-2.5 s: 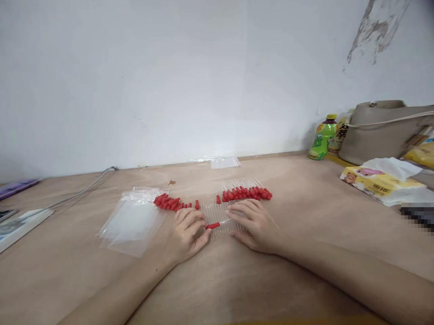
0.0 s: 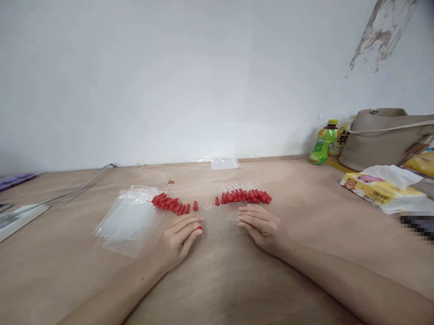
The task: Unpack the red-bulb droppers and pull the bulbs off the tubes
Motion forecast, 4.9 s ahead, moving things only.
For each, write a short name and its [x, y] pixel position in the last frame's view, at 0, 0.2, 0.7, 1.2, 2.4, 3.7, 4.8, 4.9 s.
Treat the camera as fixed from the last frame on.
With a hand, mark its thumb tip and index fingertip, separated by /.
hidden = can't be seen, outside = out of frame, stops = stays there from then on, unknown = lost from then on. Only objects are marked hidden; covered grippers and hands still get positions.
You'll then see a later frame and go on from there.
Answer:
red rubber bulb: [200, 228] [185, 204] [175, 203] hidden hidden hidden hidden hidden
clear dropper tube: [237, 221] [236, 218] [237, 211] [236, 211] [236, 222] hidden hidden hidden
red rubber bulb: [217, 201] [217, 201] [217, 201] [217, 201] [216, 199] [218, 233] [220, 237] [220, 237]
clear dropper tube: [217, 190] [217, 190] [217, 190] [217, 190] hidden [229, 232] [230, 236] [231, 236]
left hand: [199, 230]/[206, 226] [185, 207]/[190, 204] [179, 202]/[181, 203] [194, 214]/[196, 213] [221, 196]/[212, 203] [221, 236]/[226, 229] [220, 239]/[225, 236] [220, 239]/[224, 236]
right hand: [244, 225]/[237, 222] [242, 221]/[237, 216] [246, 216]/[242, 217] [243, 217]/[236, 214] [236, 221]/[242, 227] [230, 234]/[226, 228] [231, 239]/[230, 239] [232, 239]/[229, 237]

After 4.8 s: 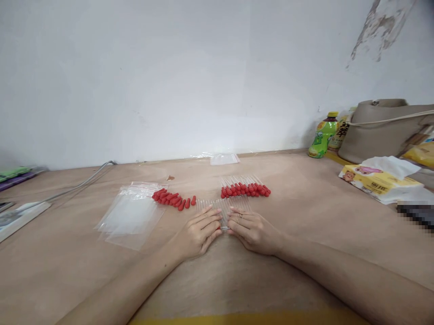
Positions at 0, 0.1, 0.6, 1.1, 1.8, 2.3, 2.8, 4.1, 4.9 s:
red rubber bulb: [219, 229] [219, 229] [218, 231] [217, 232] [180, 191] [174, 197] hidden hidden hidden
clear dropper tube: [229, 228] [230, 229] [230, 232] [229, 231] [247, 197] [249, 198] [253, 199] hidden hidden
red rubber bulb: hidden hidden hidden [223, 193] [223, 193] [223, 193] [223, 193] [223, 193] [205, 200]
left hand: [219, 232]/[224, 228] [219, 232]/[224, 229] [218, 234]/[224, 231] [219, 234]/[222, 232] [180, 196]/[185, 191] [187, 199]/[183, 202] [212, 230]/[223, 215] [221, 204]/[223, 195] [202, 205]/[202, 201]
right hand: [230, 231]/[229, 232] [231, 231]/[228, 230] [232, 233]/[228, 228] [239, 234]/[230, 229] [254, 202]/[248, 198] [256, 202]/[252, 201] [259, 200]/[258, 203] [255, 208]/[251, 210] [254, 199]/[248, 194]

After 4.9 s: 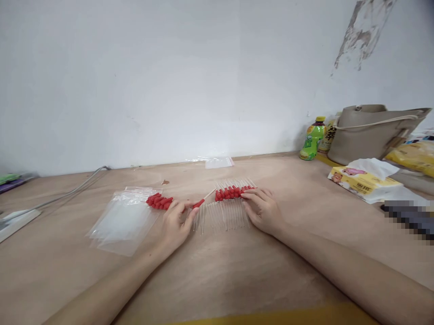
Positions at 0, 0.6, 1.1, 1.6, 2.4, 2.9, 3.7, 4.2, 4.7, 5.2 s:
red rubber bulb: [199, 204] [212, 225] [216, 228] [216, 234] [214, 238] [171, 194] [167, 202] hidden hidden hidden
clear dropper tube: [210, 194] [227, 224] [227, 228] [226, 234] [226, 237] [240, 207] [245, 205] [245, 211] hidden hidden
left hand: [196, 209]/[197, 206] [207, 230]/[211, 222] [218, 230]/[222, 224] [217, 236]/[222, 234] [214, 242]/[220, 239] [171, 197]/[175, 192] [178, 202]/[175, 200] [223, 250]/[233, 225] [218, 221]/[219, 212] [229, 191]/[221, 195]
right hand: [247, 202]/[241, 197] [230, 226]/[227, 221] [224, 231]/[222, 224] [227, 234]/[226, 236] [231, 238]/[225, 236] [249, 212]/[241, 206] [251, 208]/[246, 207] [249, 210]/[245, 208] [243, 215]/[244, 208] [249, 211]/[243, 210]

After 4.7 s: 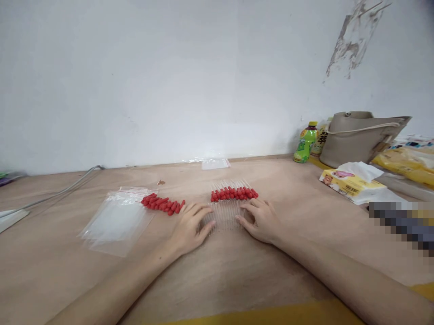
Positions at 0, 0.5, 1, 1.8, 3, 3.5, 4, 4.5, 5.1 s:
red rubber bulb: [213, 198] [214, 194] [212, 192] [210, 233] [215, 236] [214, 239] [213, 241] [177, 206] [147, 191]
clear dropper tube: hidden hidden [220, 181] [227, 230] [225, 236] [225, 239] [224, 241] [247, 205] [245, 213]
left hand: [214, 221]/[215, 212] [225, 192]/[217, 196] [212, 191]/[210, 199] [202, 236]/[204, 233] [215, 240]/[222, 231] [215, 241]/[220, 238] [214, 244]/[219, 241] [174, 210]/[181, 203] [147, 194]/[142, 193]
right hand: [239, 216]/[240, 209] [244, 212]/[239, 211] [247, 209]/[241, 206] [231, 232]/[226, 226] [223, 237]/[220, 235] [224, 241]/[222, 240] [232, 243]/[225, 238] [254, 208]/[247, 207] [250, 212]/[243, 211]

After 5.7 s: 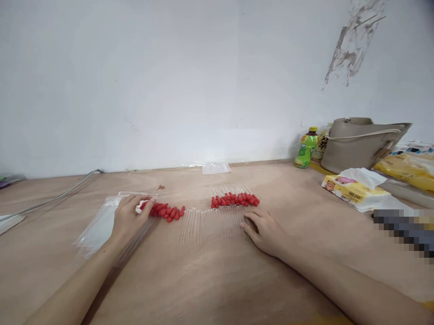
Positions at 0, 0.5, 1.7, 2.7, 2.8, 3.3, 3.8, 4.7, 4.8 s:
red rubber bulb: [214, 204] [213, 201] [215, 236] [218, 246] [218, 248] [218, 252] [171, 201] [160, 205] [160, 205]
clear dropper tube: hidden hidden [231, 232] [229, 247] [229, 248] [230, 252] [253, 206] [252, 213] [252, 213]
left hand: [154, 200]/[153, 200] [220, 204]/[212, 205] [208, 241]/[209, 237] [219, 249]/[223, 248] [218, 251]/[222, 250] [217, 255]/[223, 253] [170, 206]/[175, 202] [164, 206]/[163, 204] [165, 206]/[164, 205]
right hand: [244, 223]/[243, 219] [253, 209]/[251, 213] [233, 243]/[227, 227] [228, 251]/[224, 246] [229, 253]/[224, 246] [241, 255]/[228, 248] [261, 209]/[253, 209] [259, 217]/[250, 213] [259, 218]/[249, 214]

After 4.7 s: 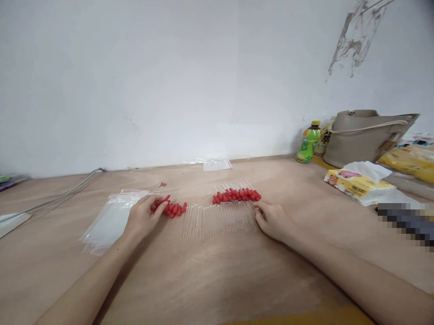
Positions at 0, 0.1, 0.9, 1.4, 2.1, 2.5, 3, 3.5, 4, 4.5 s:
clear dropper with red bulb: [215, 195] [215, 195] [215, 195] [216, 192] [207, 190] [208, 217] [219, 234] [220, 239] [222, 242] [223, 248]
left hand: [166, 202]/[165, 201] [167, 203]/[166, 202] [211, 204]/[206, 204] [225, 201]/[223, 195] [203, 193]/[201, 193] [199, 229]/[197, 224] [207, 244]/[214, 231] [216, 241]/[222, 235] [218, 245]/[226, 236] [217, 251]/[223, 246]
right hand: [261, 212]/[252, 209] [260, 213]/[251, 209] [255, 215]/[248, 212] [254, 209]/[247, 209] [254, 211]/[246, 207] [245, 221]/[237, 205] [233, 232]/[230, 232] [228, 241]/[222, 234] [227, 244]/[219, 239] [231, 250]/[225, 244]

